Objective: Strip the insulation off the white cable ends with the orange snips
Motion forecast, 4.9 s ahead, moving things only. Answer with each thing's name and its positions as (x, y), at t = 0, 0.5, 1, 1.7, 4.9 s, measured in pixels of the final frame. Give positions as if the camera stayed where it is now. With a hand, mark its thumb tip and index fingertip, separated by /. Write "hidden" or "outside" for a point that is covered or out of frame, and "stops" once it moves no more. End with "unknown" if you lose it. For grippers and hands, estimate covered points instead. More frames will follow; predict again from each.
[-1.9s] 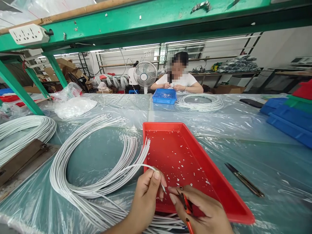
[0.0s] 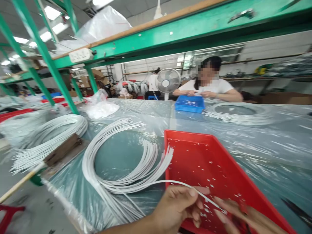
orange-handled snips: hidden hidden (243, 216) (227, 223) hidden
single white cable: (175, 182) (172, 190) (174, 192) (180, 186) (165, 162)
left hand: (196, 189)/(208, 193) (192, 191)/(211, 215) (201, 193)/(207, 207) (206, 194)/(211, 201) (182, 173)/(189, 185)

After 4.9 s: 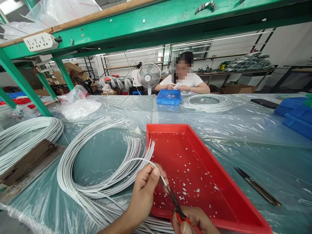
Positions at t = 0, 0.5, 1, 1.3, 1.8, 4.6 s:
orange-handled snips: hidden hidden (204, 207) (202, 206) (195, 212) (199, 209)
single white cable: (142, 159) (144, 160) (150, 173) (151, 174) (152, 173) (147, 165)
left hand: (158, 167)/(165, 178) (160, 166)/(164, 179) (170, 180)/(177, 186) (172, 180)/(179, 187) (173, 182)/(179, 194) (165, 173)/(170, 186)

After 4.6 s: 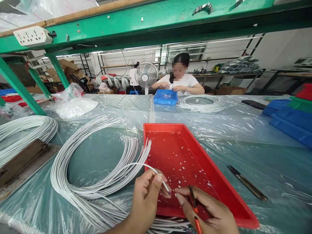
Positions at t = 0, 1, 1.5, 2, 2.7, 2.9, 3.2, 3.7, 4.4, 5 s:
orange-handled snips: (195, 207) (187, 210) (198, 200) (209, 210) (205, 199) (205, 199) (205, 198) (206, 203) (199, 209) (212, 207)
single white cable: (144, 164) (149, 171) (149, 171) (151, 173) (133, 194) (134, 194) (135, 192) (134, 195) (134, 202) (133, 201)
left hand: (162, 172)/(167, 184) (170, 180)/(174, 196) (170, 179)/(178, 193) (169, 176)/(181, 191) (172, 192)/(182, 189) (173, 193)/(183, 189) (177, 194)/(183, 194) (175, 192)/(182, 191) (176, 197)/(183, 193) (175, 193)/(182, 188)
right hand: (178, 197)/(175, 195) (183, 208)/(183, 217) (178, 192)/(181, 197) (188, 193)/(186, 195) (181, 196)/(179, 187) (182, 193)/(179, 187) (187, 189)/(183, 190) (178, 201)/(179, 190) (191, 205)/(190, 209) (189, 189)/(195, 204)

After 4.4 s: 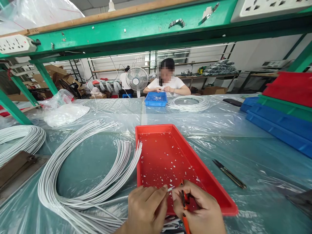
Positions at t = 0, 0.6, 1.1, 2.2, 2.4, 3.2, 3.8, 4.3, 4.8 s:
orange-handled snips: (184, 205) (195, 201) (195, 200) (188, 204) (189, 204) (192, 204) (188, 204) (195, 203) (197, 198)
single white cable: (125, 206) (124, 205) (125, 207) (127, 211) (126, 212) (126, 214) (125, 214) (124, 217) (125, 218)
left hand: (164, 196)/(170, 191) (163, 192)/(169, 187) (166, 190)/(173, 192) (170, 192)/(176, 207) (172, 191)/(176, 209) (170, 189)/(175, 200) (171, 192)/(175, 206) (165, 193)/(169, 191) (166, 199)/(170, 193)
right hand: (178, 202)/(177, 205) (175, 187)/(181, 201) (174, 190)/(172, 189) (185, 204)/(182, 208) (183, 202)/(182, 208) (177, 191)/(175, 192) (178, 194)/(177, 196) (181, 191)/(179, 191) (177, 187)/(180, 193)

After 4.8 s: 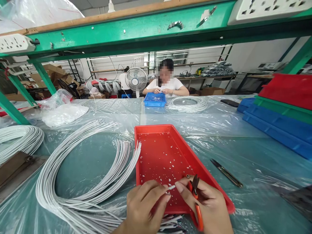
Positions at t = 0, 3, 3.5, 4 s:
single white cable: (124, 218) (136, 164) (136, 164) (136, 168)
left hand: (165, 198)/(169, 192) (152, 173)/(151, 185) (152, 173)/(154, 183) (156, 178)/(156, 186)

